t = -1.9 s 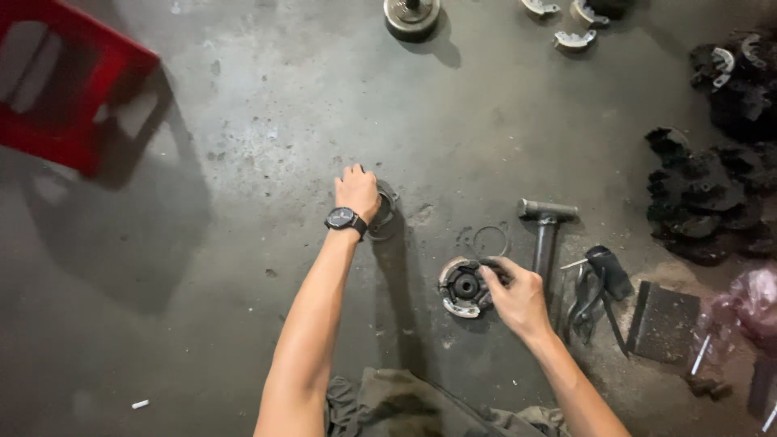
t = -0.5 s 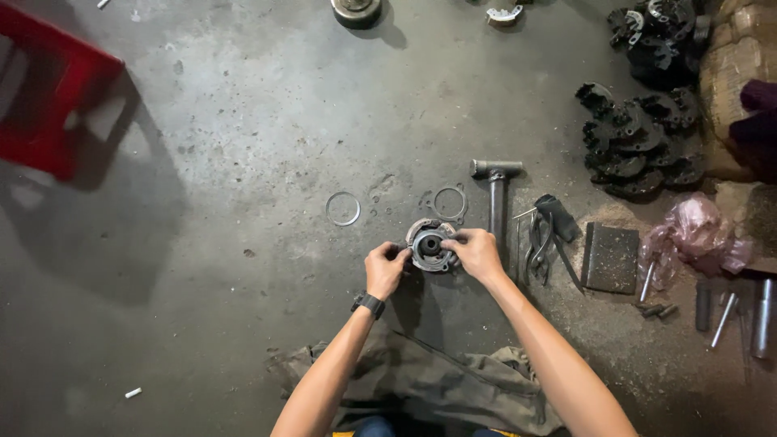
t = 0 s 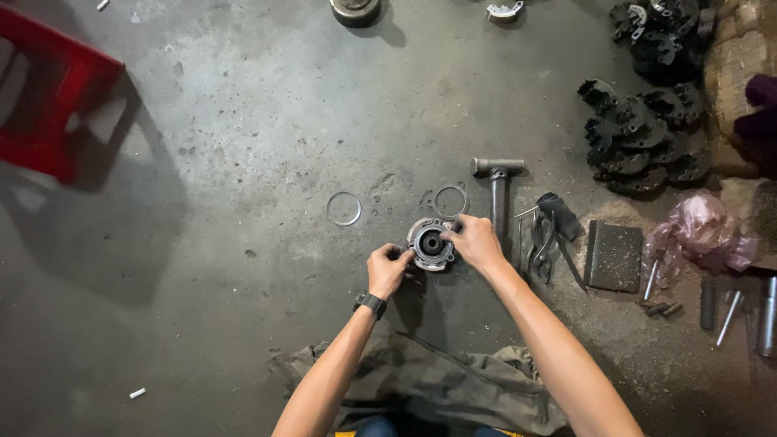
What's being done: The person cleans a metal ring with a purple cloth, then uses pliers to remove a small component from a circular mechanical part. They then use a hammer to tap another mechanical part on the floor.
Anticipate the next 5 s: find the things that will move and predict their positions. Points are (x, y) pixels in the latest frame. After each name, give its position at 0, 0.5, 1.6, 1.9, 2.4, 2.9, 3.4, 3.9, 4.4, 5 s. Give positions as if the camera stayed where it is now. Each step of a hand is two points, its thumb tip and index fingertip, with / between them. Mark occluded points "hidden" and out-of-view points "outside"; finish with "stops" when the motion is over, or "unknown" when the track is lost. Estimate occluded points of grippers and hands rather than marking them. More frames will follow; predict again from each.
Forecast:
slip-joint pliers: (544, 243) (544, 243) (540, 238) (445, 239) (459, 229) (471, 225) (435, 251) (478, 252) (431, 248) (460, 231)
right hand: (441, 234)/(453, 226) (441, 234)/(453, 226) (514, 242)/(513, 241) (431, 231)/(433, 225) (444, 222)/(442, 217) (457, 212)/(453, 209) (430, 239)/(429, 236) (467, 237)/(463, 240) (425, 235)/(426, 234) (446, 223)/(445, 223)

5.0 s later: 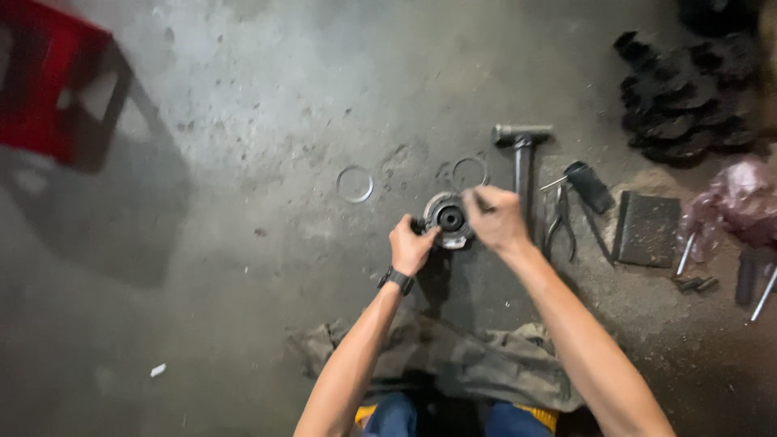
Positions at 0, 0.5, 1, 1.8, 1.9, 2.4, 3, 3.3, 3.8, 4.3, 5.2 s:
round centrifugal clutch assembly: (450, 220) (451, 221) (451, 217) (446, 223) (446, 223) (447, 221) (447, 213) (447, 210) (452, 208) (450, 203) (446, 205)
thin plain metal ring: (354, 185) (354, 185) (354, 185) (349, 193) (351, 192) (450, 225) (449, 211) (450, 207) (454, 203) (451, 200) (447, 203)
flat metal ring with three lugs: (470, 174) (470, 174) (470, 174) (470, 174) (470, 174) (470, 174) (470, 174) (470, 174) (470, 174) (506, 142) (482, 193)
slip-joint pliers: (480, 202) (477, 221) (489, 217) (481, 303) (479, 301) (480, 289) stops
left hand: (438, 227)/(420, 227) (438, 226)/(420, 227) (438, 225)/(421, 225) (339, 183)/(327, 180) (341, 182)/(329, 181) (445, 278)/(455, 261) (430, 202)/(420, 193) (428, 205)/(416, 199) (430, 204)/(419, 197) (429, 206)/(417, 198) (435, 211)/(416, 200)
right hand: (466, 194)/(465, 194) (470, 214)/(469, 214) (469, 206)/(466, 209) (464, 279)/(490, 275) (462, 274)/(482, 268) (467, 238)/(461, 236) (464, 203)/(487, 193) (468, 205)/(483, 199) (486, 167)/(500, 162) (519, 153)/(517, 152) (499, 198)/(498, 195)

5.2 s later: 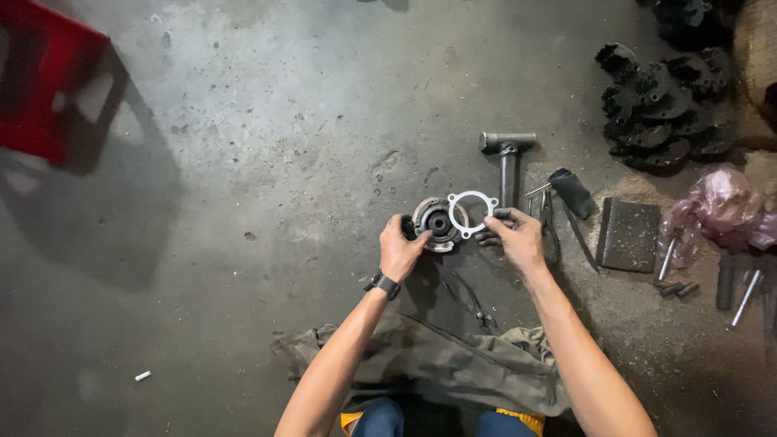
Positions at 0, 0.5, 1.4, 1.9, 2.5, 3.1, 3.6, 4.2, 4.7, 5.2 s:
flat metal ring with three lugs: (472, 214) (462, 221) (440, 226) stops
slip-joint pliers: (470, 303) (470, 303) (470, 303) (478, 307) (490, 299) (503, 226) (447, 214) (627, 192) (444, 229) (445, 228)
left hand: (427, 231)/(409, 219) (418, 226)/(408, 220) (419, 235)/(411, 227) (378, 207)/(379, 196) (378, 201)/(376, 190) (420, 198)/(421, 192) (435, 229)/(436, 217) (417, 215)/(421, 209) (425, 218)/(422, 214) (432, 220)/(424, 213)
right hand: (488, 219)/(488, 216) (482, 225)/(480, 222) (456, 217)/(469, 214) (481, 321)/(499, 293) (493, 303)/(497, 278) (489, 220)/(484, 223) (479, 211)/(475, 203) (577, 187)/(562, 183) (442, 238)/(449, 248) (444, 232)/(450, 246)

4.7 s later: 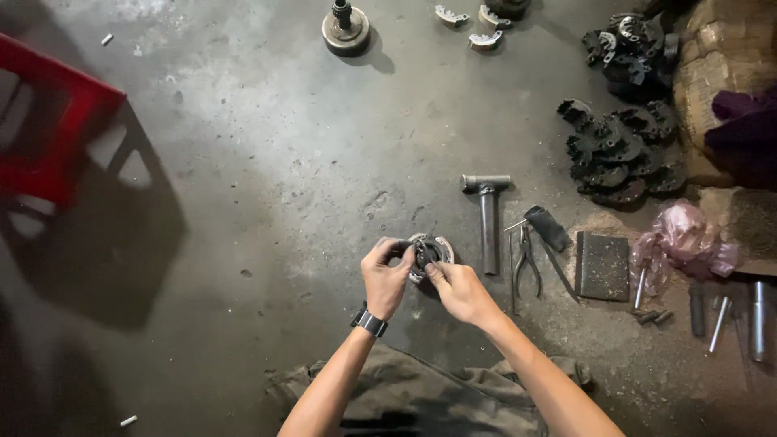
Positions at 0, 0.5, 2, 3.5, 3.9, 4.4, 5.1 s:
slip-joint pliers: (429, 259) (429, 257) (481, 266) (441, 289) stops
left hand: (411, 250)/(409, 245) (417, 251)/(410, 244) (409, 263)/(409, 263) (420, 260)/(418, 261) (417, 261)/(416, 263) (374, 256)/(363, 254) (393, 257)/(395, 255)
right hand: (428, 268)/(436, 278) (429, 261)/(436, 275) (468, 278)/(465, 292) (434, 303)/(447, 304) (440, 297)/(446, 297) stops

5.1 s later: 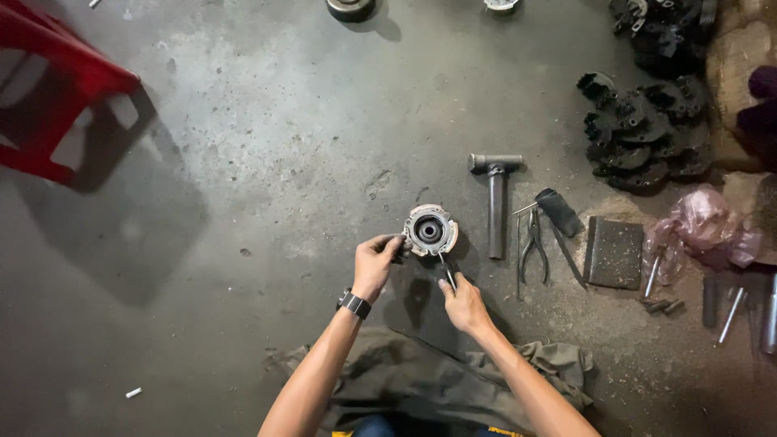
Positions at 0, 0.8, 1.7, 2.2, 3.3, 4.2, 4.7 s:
slip-joint pliers: (447, 272) (447, 273) (449, 270) (463, 279) (485, 247) (437, 247) (438, 246)
left hand: (398, 240)/(400, 238) (415, 243)/(414, 243) (427, 260)/(433, 244) (421, 268)/(429, 248) (378, 214)/(377, 203) (417, 236)/(415, 230) (425, 240)/(419, 234)
right hand: (444, 281)/(451, 282) (443, 281)/(450, 282) (445, 279)/(453, 280) (466, 274)/(462, 284) (479, 257)/(467, 259) (437, 254)/(444, 266) (438, 253)/(445, 266)

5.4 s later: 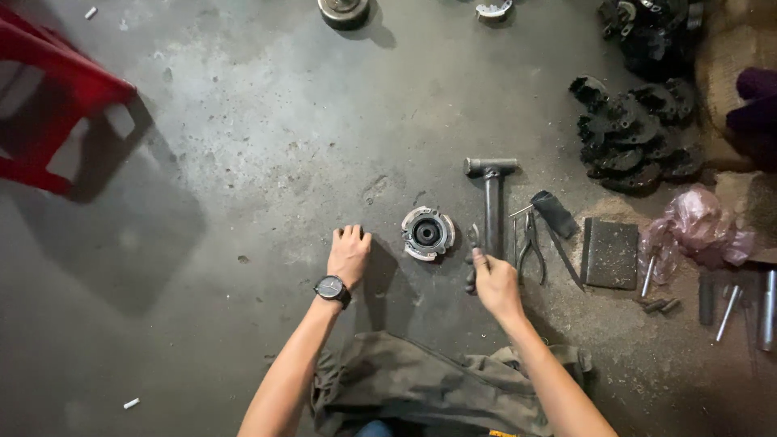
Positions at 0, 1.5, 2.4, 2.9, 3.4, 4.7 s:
slip-joint pliers: (475, 251) (445, 282) stops
left hand: (364, 247)/(366, 241) (421, 249)/(418, 252) (421, 250)/(419, 253) (368, 255)/(363, 254) (365, 244)/(355, 242) (390, 249)/(393, 245)
right hand: (473, 252)/(468, 268) (441, 290)/(446, 300) (435, 288)/(445, 287) stops

